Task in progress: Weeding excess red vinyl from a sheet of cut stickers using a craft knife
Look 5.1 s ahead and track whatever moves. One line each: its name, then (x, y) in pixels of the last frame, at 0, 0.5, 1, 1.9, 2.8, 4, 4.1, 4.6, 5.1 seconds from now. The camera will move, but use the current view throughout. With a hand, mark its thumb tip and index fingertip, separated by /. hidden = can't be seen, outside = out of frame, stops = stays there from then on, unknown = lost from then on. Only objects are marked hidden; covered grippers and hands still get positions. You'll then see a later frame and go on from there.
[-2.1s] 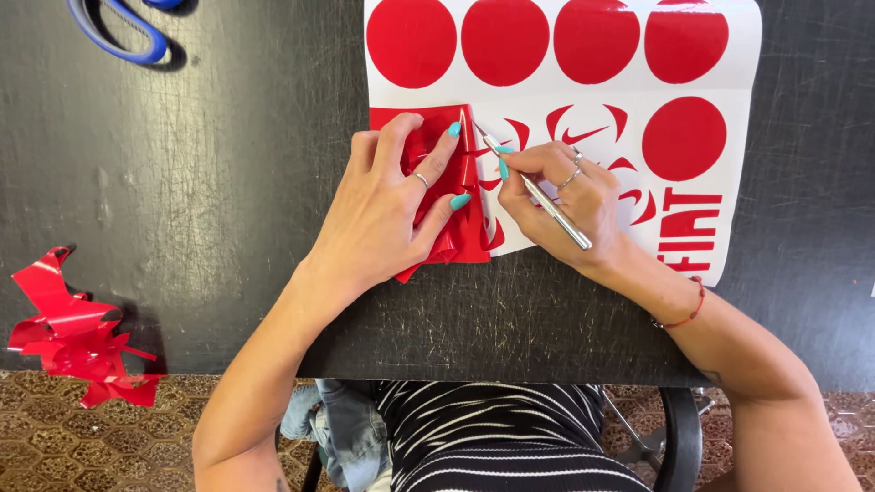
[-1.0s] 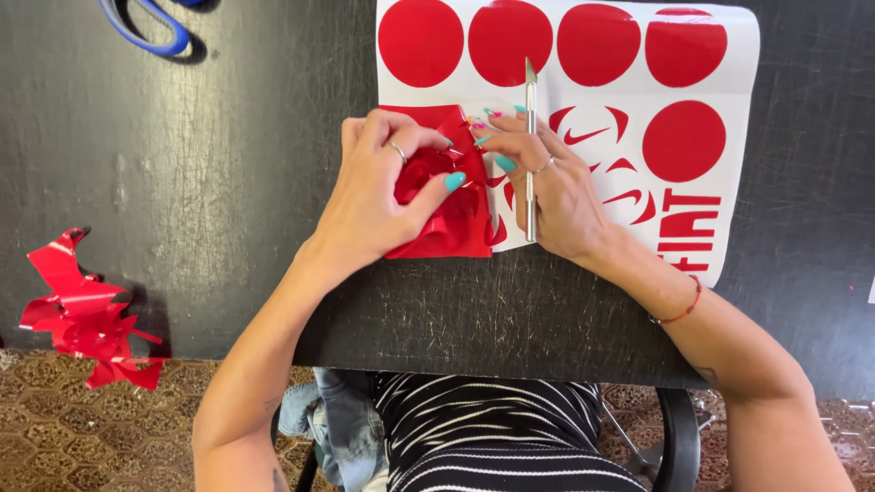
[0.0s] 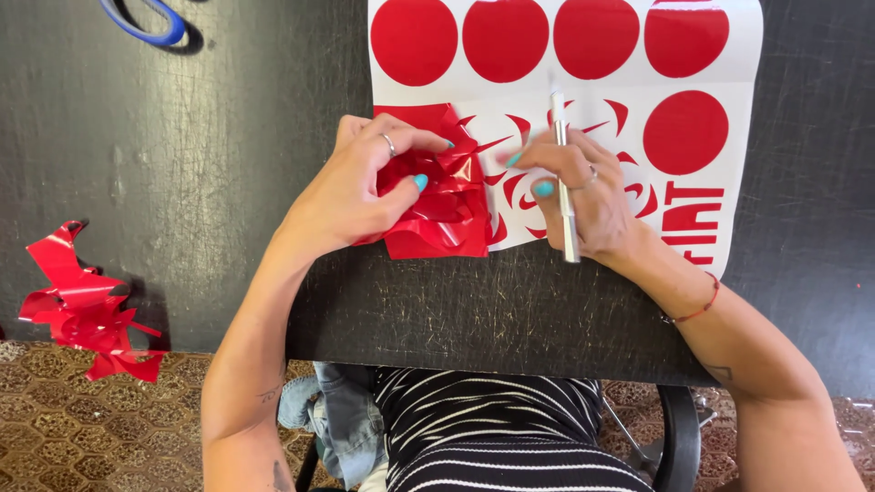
silver craft knife: (563, 171) (536, 208) (531, 202) (549, 184) (565, 158) (562, 164) (567, 160) (521, 153) (521, 152)
crumpled excess red vinyl: (435, 189) (435, 187) (436, 185) (440, 187) (443, 182) (434, 184) (434, 184) (424, 189) (400, 200)
left hand: (409, 182)/(449, 152) (409, 172)/(438, 145) (410, 174)/(440, 145) (426, 185)/(445, 143) (429, 183)/(447, 141) (415, 176)/(428, 143) (415, 177)/(427, 144) (397, 190)/(419, 151) (368, 198)/(407, 153)
right hand: (539, 182)/(522, 166) (543, 201)/(509, 191) (531, 190)/(502, 184) (536, 174)/(512, 174) (552, 155)/(527, 147) (550, 159)/(522, 158) (553, 156)/(521, 154) (495, 181)/(495, 170) (515, 184)/(477, 144)

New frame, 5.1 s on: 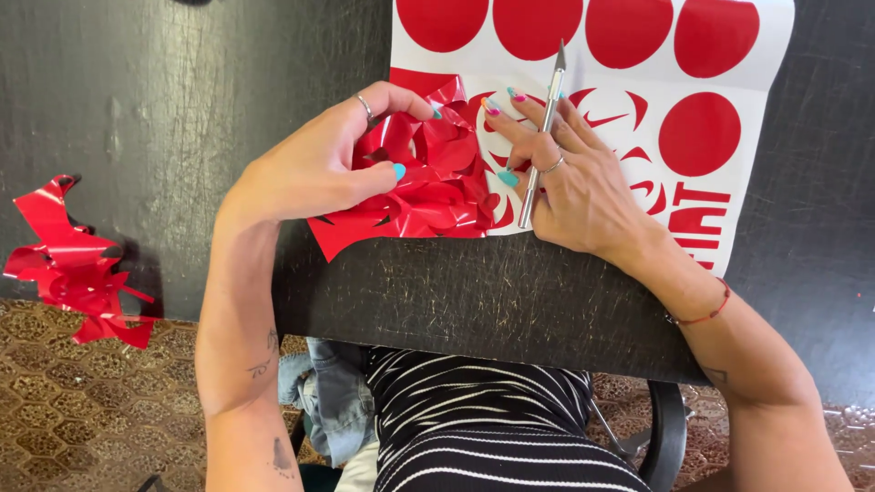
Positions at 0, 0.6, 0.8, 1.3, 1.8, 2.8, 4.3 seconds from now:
silver craft knife: (544, 134) (542, 130) (551, 120) (605, 117) (595, 141) stops
white sheet of red stickers: (581, 107) (579, 101) (589, 94) (592, 89) (584, 82) (586, 85) (593, 85)
crumpled excess red vinyl: (417, 175) (412, 171) (419, 164) (439, 151) stops
left hand: (385, 171)/(427, 125) (367, 168)/(419, 141) (365, 164)/(426, 154) (426, 201)/(426, 135) (412, 174)/(423, 132) (409, 172)/(424, 129) (404, 175)/(428, 136)
right hand: (534, 167)/(501, 121) (524, 164)/(498, 113) (530, 154)/(505, 108) (602, 123)/(569, 78) (585, 132)/(600, 118) (563, 140)/(583, 144) (571, 135)/(545, 161)

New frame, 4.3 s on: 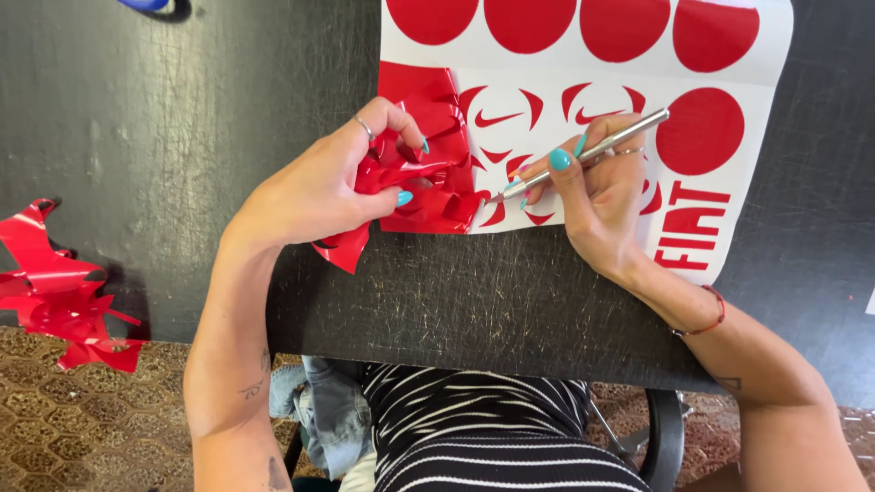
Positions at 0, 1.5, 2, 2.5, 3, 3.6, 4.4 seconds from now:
silver craft knife: (577, 159) (603, 223) (592, 248) (583, 247) (579, 243) (574, 241) (604, 201)
white sheet of red stickers: (577, 101) (619, 114) (627, 114) (623, 111) stops
crumpled excess red vinyl: (424, 164) (450, 159) (457, 150) (455, 147) (453, 147) (452, 152) (441, 153)
left hand: (389, 194)/(412, 154) (402, 205)/(458, 188) (475, 206)/(457, 179) (463, 204)/(459, 170) (460, 203)/(457, 166) (440, 182)/(456, 171) (395, 171)/(450, 152)
right hand: (556, 152)/(532, 176) (568, 226)/(592, 217) (564, 243)/(583, 244) (556, 244)/(575, 242) (553, 240)/(575, 239) (554, 238)/(573, 236) (590, 205)/(557, 197)

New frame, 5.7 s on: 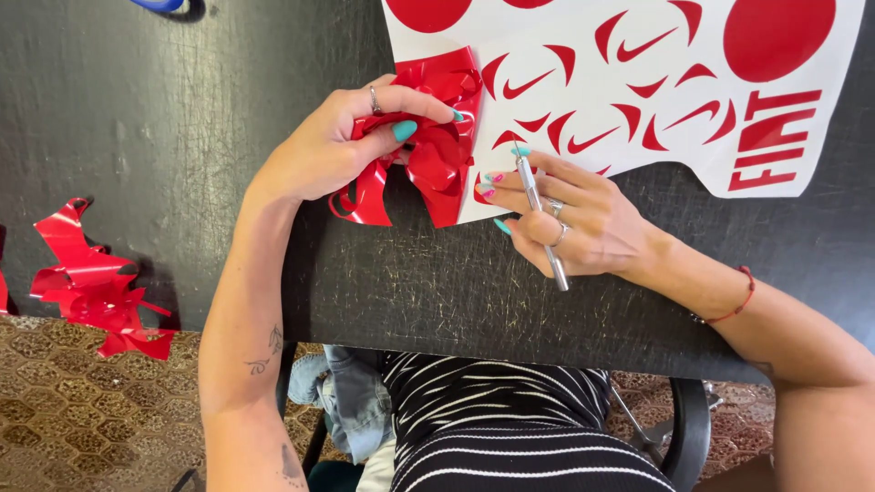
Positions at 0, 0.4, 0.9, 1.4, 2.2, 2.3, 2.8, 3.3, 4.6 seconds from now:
silver craft knife: (540, 216) (541, 192) (547, 184) (552, 146) (549, 145) (556, 154) (543, 171) (543, 175) (594, 110)
left hand: (390, 141)/(452, 120) (391, 146)/(451, 122) (392, 141)/(440, 86) (439, 104)/(439, 118) (418, 81)/(443, 59) (405, 89)/(438, 59) (389, 97)/(435, 79) (392, 97)/(431, 79) (447, 130)/(450, 94)
right hand: (507, 221)/(521, 224) (493, 217)/(519, 205) (505, 203)/(519, 192) (522, 151)/(532, 162) (513, 169)/(512, 111) (509, 172)/(512, 130) (514, 173)/(532, 185) (504, 182)/(524, 183) (559, 109)/(551, 116)

